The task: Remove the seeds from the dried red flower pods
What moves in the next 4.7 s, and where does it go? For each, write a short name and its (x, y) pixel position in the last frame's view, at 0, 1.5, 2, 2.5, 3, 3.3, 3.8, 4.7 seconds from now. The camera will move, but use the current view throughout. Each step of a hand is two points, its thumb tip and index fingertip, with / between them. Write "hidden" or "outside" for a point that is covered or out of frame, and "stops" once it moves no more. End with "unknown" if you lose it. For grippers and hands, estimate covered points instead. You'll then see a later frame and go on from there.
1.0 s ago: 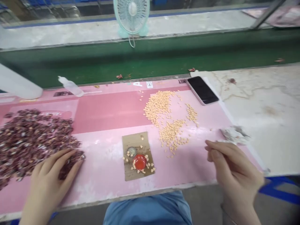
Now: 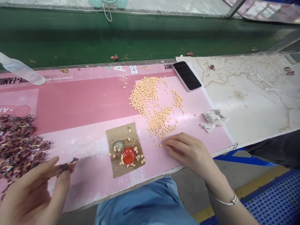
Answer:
dried red flower pod: (67, 166) (73, 170) (77, 177) (81, 184) (85, 192) (80, 189) (83, 190) (87, 188)
small pale yellow seed: hidden (158, 143) (145, 180) (119, 196) (132, 159) (133, 158) (126, 168) (112, 179)
left hand: (65, 178)/(51, 154) (77, 173)/(75, 171) (104, 192)/(115, 189) (110, 192)/(120, 198) (98, 186)/(100, 185) (99, 184)/(99, 183) (101, 185)/(101, 191) (106, 187)/(111, 194)
right hand: (167, 143)/(163, 145) (163, 144)/(159, 146) (149, 171)/(165, 180) (122, 193)/(146, 220) (139, 156)/(145, 177) (139, 159)/(143, 178) (132, 164)/(146, 194) (120, 188)/(113, 213)

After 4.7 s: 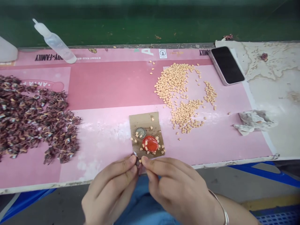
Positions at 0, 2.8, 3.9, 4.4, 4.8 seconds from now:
dried red flower pod: (138, 163) (176, 37) stops
dried red flower pod: hidden (109, 156) (138, 181) (148, 163) (126, 79)
small pale yellow seed: hidden (158, 147) (144, 179) hidden hidden
left hand: (132, 167)/(137, 174) (102, 164)/(106, 166) (137, 181)/(134, 171) (148, 165)/(139, 163) unknown
right hand: (149, 171)/(142, 191) (163, 150)/(164, 162) (147, 173)/(141, 183) (159, 174)/(147, 174) (209, 129)/(213, 131)

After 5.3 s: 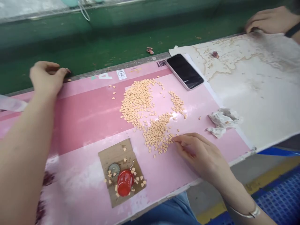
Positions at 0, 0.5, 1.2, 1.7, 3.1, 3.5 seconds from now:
dried red flower pod: (67, 71) (153, 69) stops
dried red flower pod: hidden (49, 178) (57, 181) (82, 203) outside outside
small pale yellow seed: hidden (164, 150) (126, 190) (125, 196) outside outside
left hand: (66, 64)/(59, 70) (38, 183)/(45, 175) (49, 196)/(54, 187) (77, 215)/(80, 204) outside outside
right hand: (180, 141)/(174, 143) (166, 152)/(180, 160) (134, 190)/(133, 215) (133, 192)/outside (123, 220)/outside outside

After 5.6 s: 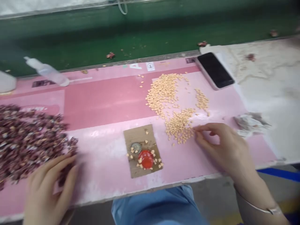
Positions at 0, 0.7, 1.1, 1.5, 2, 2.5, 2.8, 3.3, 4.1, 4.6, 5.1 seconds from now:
dried red flower pod: hidden (80, 150) (87, 151) (96, 163) (109, 175) (129, 181) (131, 182) (128, 171) (101, 55) (133, 65) (133, 65)
small pale yellow seed: hidden (169, 156) (152, 162) (150, 161) (148, 163) (133, 181) (129, 183) (131, 171) hidden hidden hidden
right hand: (197, 131)/(197, 131) (175, 153)/(181, 158) (160, 158)/(163, 166) (162, 160)/(153, 169) (158, 164)/(155, 180) (144, 175)/(148, 199) (137, 176)/(140, 193) (148, 176)/(139, 182) (226, 138)/(233, 132) unknown

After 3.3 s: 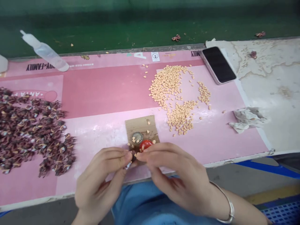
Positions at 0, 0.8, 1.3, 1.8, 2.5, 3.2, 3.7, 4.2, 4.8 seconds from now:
dried red flower pod: (131, 157) (105, 37) (143, 46) stops
dried red flower pod: hidden hidden hidden hidden (90, 146) (80, 153) (84, 164) (76, 187) (99, 178)
small pale yellow seed: hidden hidden hidden hidden hidden (154, 150) (152, 152) (142, 171) (135, 166)
left hand: (122, 160)/(132, 163) (103, 46)/(98, 42) (55, 153)/(39, 133) (92, 137)/(85, 119) (86, 154)/(86, 152) (88, 155)/(82, 159) (102, 162)/(97, 153) (115, 172)/(110, 177) (121, 170)/(118, 177)
right hand: (153, 161)/(146, 164) (227, 130)/(234, 124) unknown

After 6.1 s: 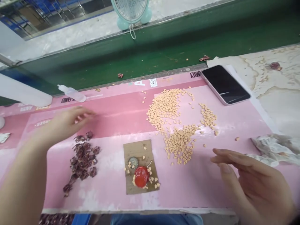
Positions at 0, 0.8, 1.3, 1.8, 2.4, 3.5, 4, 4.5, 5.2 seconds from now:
dried red flower pod: hidden (74, 163) (87, 180) (95, 185) (97, 187) (110, 193) (113, 201) (113, 207) (114, 206)
small pale yellow seed: hidden hidden hidden hidden hidden (143, 183) (142, 186) (142, 187) (127, 207)
left hand: (96, 114)/(93, 116) (83, 161)/(86, 158) (89, 179)/(94, 175) (96, 182)/(98, 181) (96, 188)/(103, 184) (108, 193)/(115, 188) (112, 195)/(113, 210) (108, 200)/(115, 219) (108, 197)/(118, 216)
right hand: (217, 162)/(217, 161) (198, 155)/(197, 152) (200, 159)/(200, 157) (195, 157)/(193, 155) (194, 158)/(191, 158) (151, 183)/(144, 197) (149, 189)/(140, 203) (150, 187)/outside (129, 200)/outside

